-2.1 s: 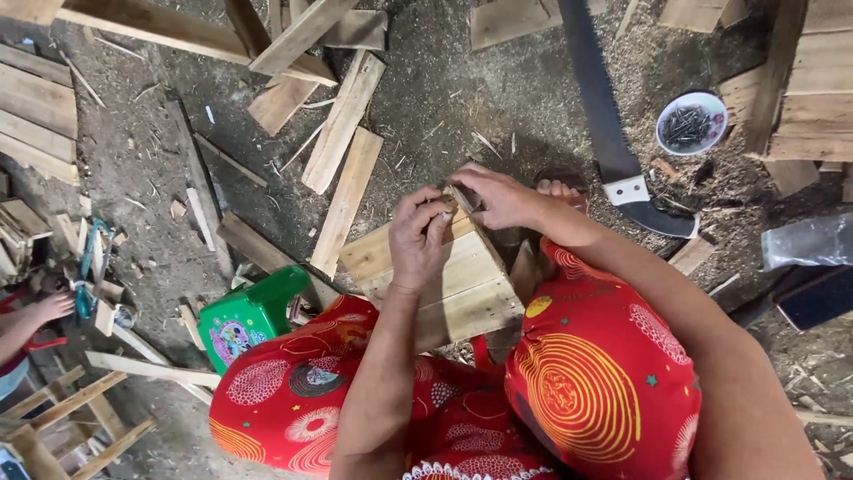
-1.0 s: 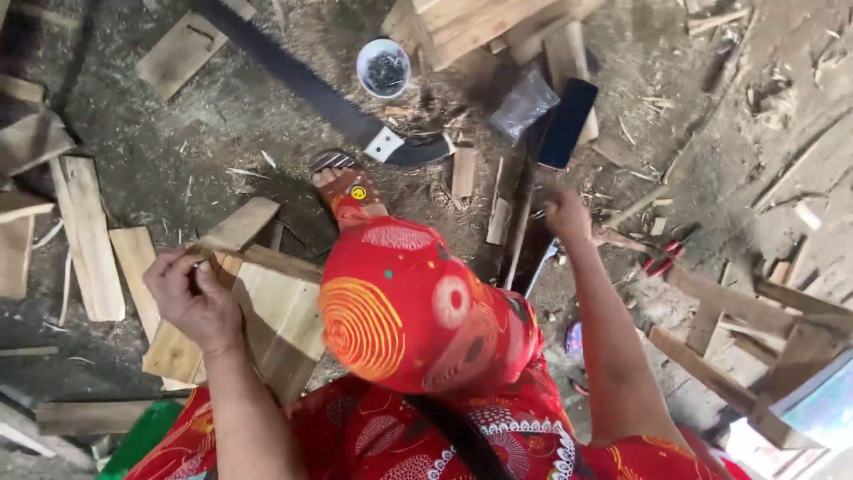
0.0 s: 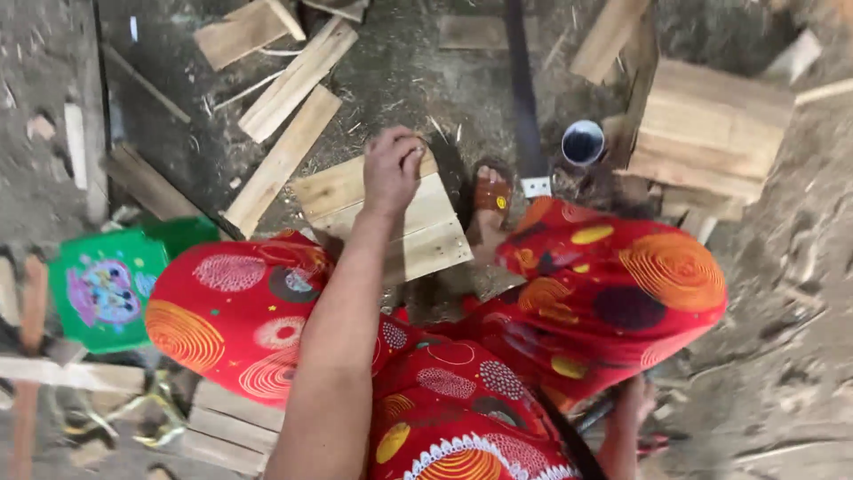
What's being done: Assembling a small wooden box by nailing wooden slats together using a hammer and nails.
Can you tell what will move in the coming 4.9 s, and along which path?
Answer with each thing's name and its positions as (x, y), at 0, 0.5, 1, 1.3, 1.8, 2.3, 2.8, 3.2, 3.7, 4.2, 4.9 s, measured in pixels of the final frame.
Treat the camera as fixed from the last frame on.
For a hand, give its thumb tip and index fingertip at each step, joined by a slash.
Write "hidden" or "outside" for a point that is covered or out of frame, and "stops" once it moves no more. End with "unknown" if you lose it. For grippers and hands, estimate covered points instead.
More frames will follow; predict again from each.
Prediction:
black claw hammer: (602, 405) (561, 236) (376, 205) (381, 200) (386, 197) (375, 191) (375, 197) (402, 191) (386, 193) (381, 195) (389, 187)
left hand: (418, 149)/(425, 149) (423, 150)/(422, 151) (428, 152)/(426, 151) (430, 150)/(429, 149) (420, 154)/(420, 139) (420, 154)/(426, 137) (422, 151)/(428, 142) (425, 164)/(426, 139) (429, 158)/(432, 138) (422, 154)/(432, 136) (416, 149)/(421, 153)
right hand: (627, 375)/(626, 374) (592, 264)/(598, 249) (438, 213)/(460, 169) (436, 216)/(465, 166) (437, 217)/(466, 163) (441, 214)/(462, 176) (451, 210)/(476, 177) (460, 222)/(489, 186) (461, 229)/(478, 211) (445, 219)/(473, 205) (458, 213)/(479, 171)

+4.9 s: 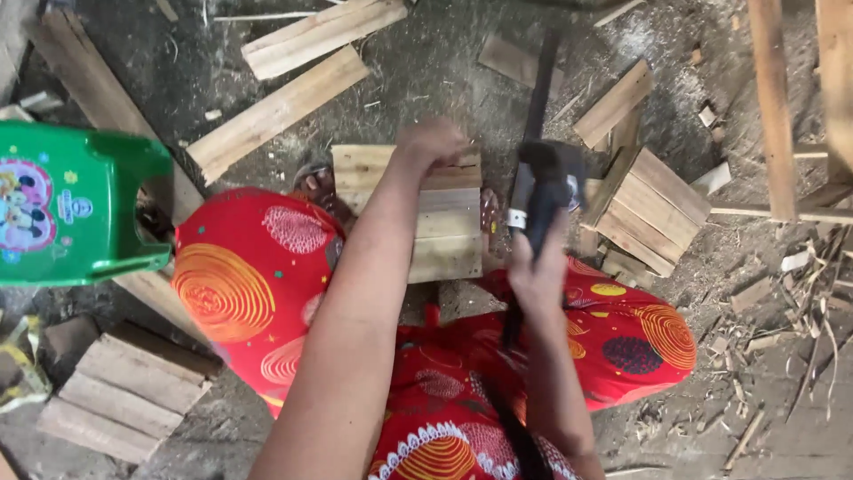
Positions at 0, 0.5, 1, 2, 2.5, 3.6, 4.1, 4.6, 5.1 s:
slatted wooden box assembly: (409, 213) (409, 215) (412, 214) (411, 218) (413, 214) (439, 224) (437, 219) (448, 218) (426, 221)
black claw hammer: (540, 220) (537, 222) (532, 227) (543, 236) (562, 241) (578, 251) (567, 258) (547, 252) (520, 227)
left hand: (451, 162)/(452, 166) (453, 158)/(450, 169) (465, 164)/(462, 166) (462, 165)/(460, 164) (457, 162)/(452, 165) (449, 179)/(461, 150) (434, 170)/(455, 159) (462, 162)/(444, 152) (483, 152)/(473, 164)
right hand: (516, 244)/(543, 211) (505, 252)/(539, 228) (510, 259)/(546, 227) (509, 257)/(527, 240) (538, 246)/(535, 247) (562, 272)/(588, 240) (550, 278)/(576, 246) (533, 276)/(554, 244) (509, 247)/(530, 214)

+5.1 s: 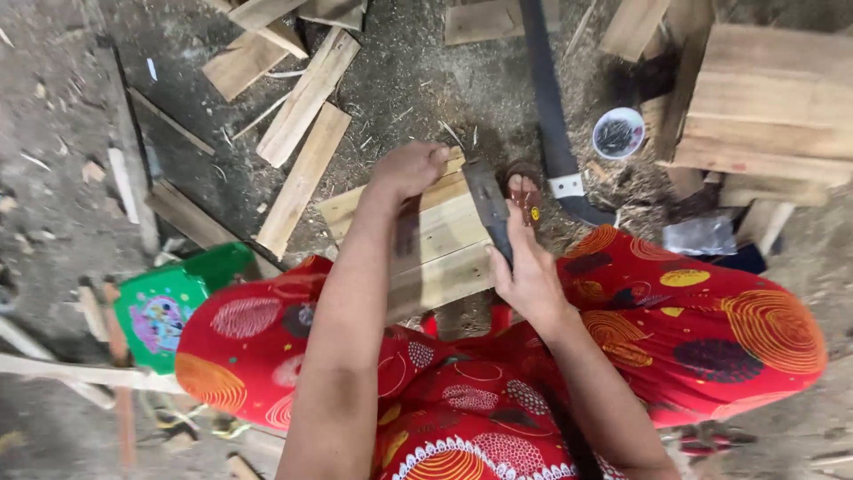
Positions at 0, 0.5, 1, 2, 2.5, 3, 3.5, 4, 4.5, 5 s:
slatted wooden box assembly: (416, 240) (427, 231) (432, 230) (425, 226) (424, 241) (424, 240) (418, 240) (406, 235) (422, 175) (430, 167)
black claw hammer: (496, 224) (494, 197) (521, 218) (549, 206) (500, 233) (494, 231) (481, 244) (788, 407) outside hidden
left hand: (446, 150)/(452, 160) (457, 158)/(454, 161) (455, 147)/(456, 161) (458, 147)/(450, 154) (456, 154)/(446, 155) (457, 150)/(447, 160) (450, 158)/(442, 159) (406, 155)/(408, 152) (330, 183)/(343, 186) (364, 175)/(318, 172)
right hand: (490, 249)/(502, 206) (490, 232)/(498, 188) (496, 242)/(528, 194) (531, 239)/(569, 197) (497, 241)/(519, 204) (489, 241)/(505, 198) (477, 261)/(498, 215) (793, 380)/outside (795, 357)/(786, 354) (499, 167)/(516, 152)

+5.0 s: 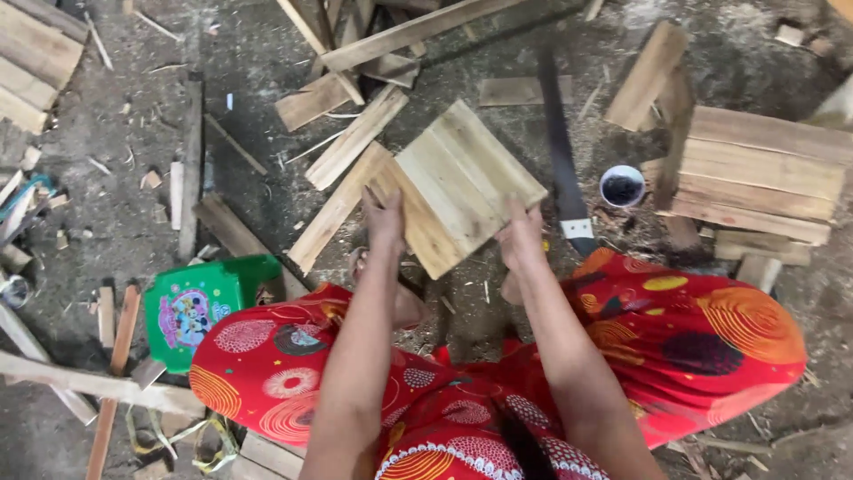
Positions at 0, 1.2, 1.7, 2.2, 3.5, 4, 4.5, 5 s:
slatted wooden box assembly: (456, 189) (448, 182) (435, 256) (401, 236) (363, 225) (376, 232) (403, 226) (403, 230)
H-shaped wooden leg frame: (389, 67) (389, 67) (389, 67) (389, 67) (503, 180) (496, 209) (464, 213) (463, 207)
left hand: (401, 187)/(359, 185) (395, 182)/(360, 179) (400, 214)/(392, 223) (330, 220)/(332, 232) (311, 215)/(318, 227) (324, 187)/(323, 200) (346, 188)/(341, 193) (352, 179)/(346, 180)
right hand: (514, 194)/(528, 188) (508, 204)/(516, 192) (471, 203)/(465, 194) (427, 112)/(424, 95) (575, 160)/(572, 160) (490, 123)/(470, 136) (457, 143)/(443, 152) (455, 126)/(438, 139)

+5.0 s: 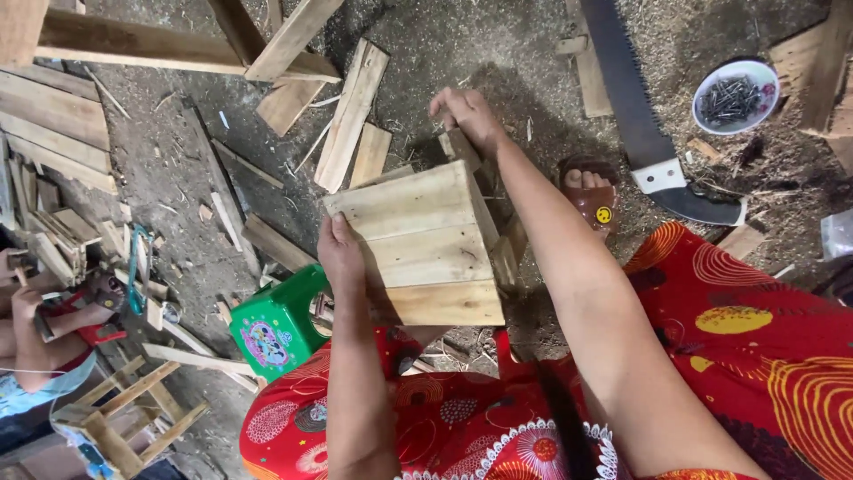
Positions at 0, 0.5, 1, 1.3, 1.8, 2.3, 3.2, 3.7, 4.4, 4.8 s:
slatted wooden box assembly: (416, 247) (419, 242) (452, 250) (410, 257) (356, 244) (260, 329) (276, 328) (406, 278) (427, 244) (416, 238)
H-shaped wooden leg frame: (482, 200) (480, 193) (516, 196) (468, 207) (451, 198) (470, 128) (483, 108) (496, 220) (481, 192) (483, 211)
left hand: (335, 214)/(336, 207) (335, 224)/(328, 217) (470, 173)/(446, 140) (399, 180)/(390, 197) (281, 179)/(301, 211) (139, 272)/(176, 291) (177, 259)/(187, 298) (387, 197)/(381, 229) (409, 166)/(403, 188) (386, 160)/(381, 182)
right hand: (447, 90)/(431, 113) (441, 100)/(432, 108) (466, 189)/(464, 171) (447, 236)/(450, 209) (450, 224)/(463, 197) (460, 228)/(444, 166) (460, 165)/(449, 127) (511, 269)/(508, 225) (508, 287)/(490, 245) (521, 277)/(503, 244)

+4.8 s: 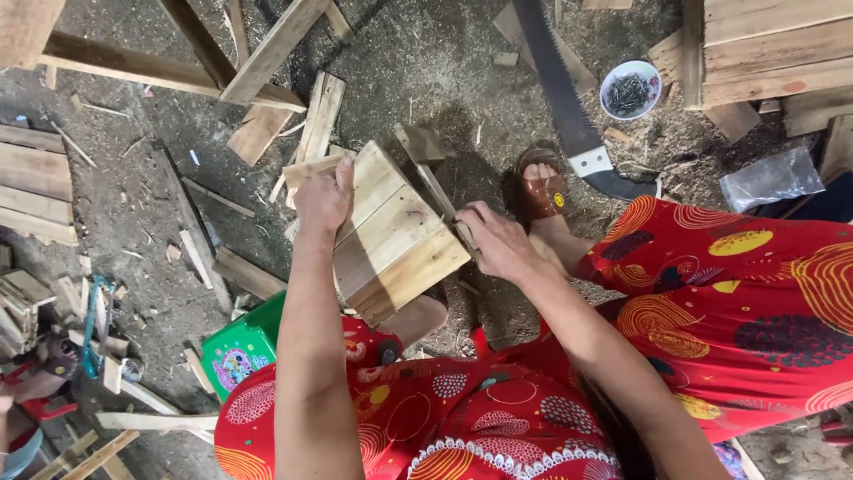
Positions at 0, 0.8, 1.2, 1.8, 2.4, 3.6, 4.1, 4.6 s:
H-shaped wooden leg frame: (440, 197) (434, 177) (430, 177) (429, 183) (435, 181) (423, 179) (423, 179) hidden
left hand: (351, 161)/(348, 188) (359, 146)/(364, 155) (342, 154)/(346, 157) (342, 158)/(346, 169) (449, 216)/(445, 171) (469, 251)/(457, 228) (369, 228)/(354, 206) (309, 317)/(278, 312)
right hand: (481, 254)/(461, 225) (489, 247)/(465, 223) (485, 247)/(466, 225) (486, 246)/(461, 220) (485, 249)/(461, 221) (504, 225)/(495, 186) (528, 260)/(510, 217) (797, 301)/(774, 261)

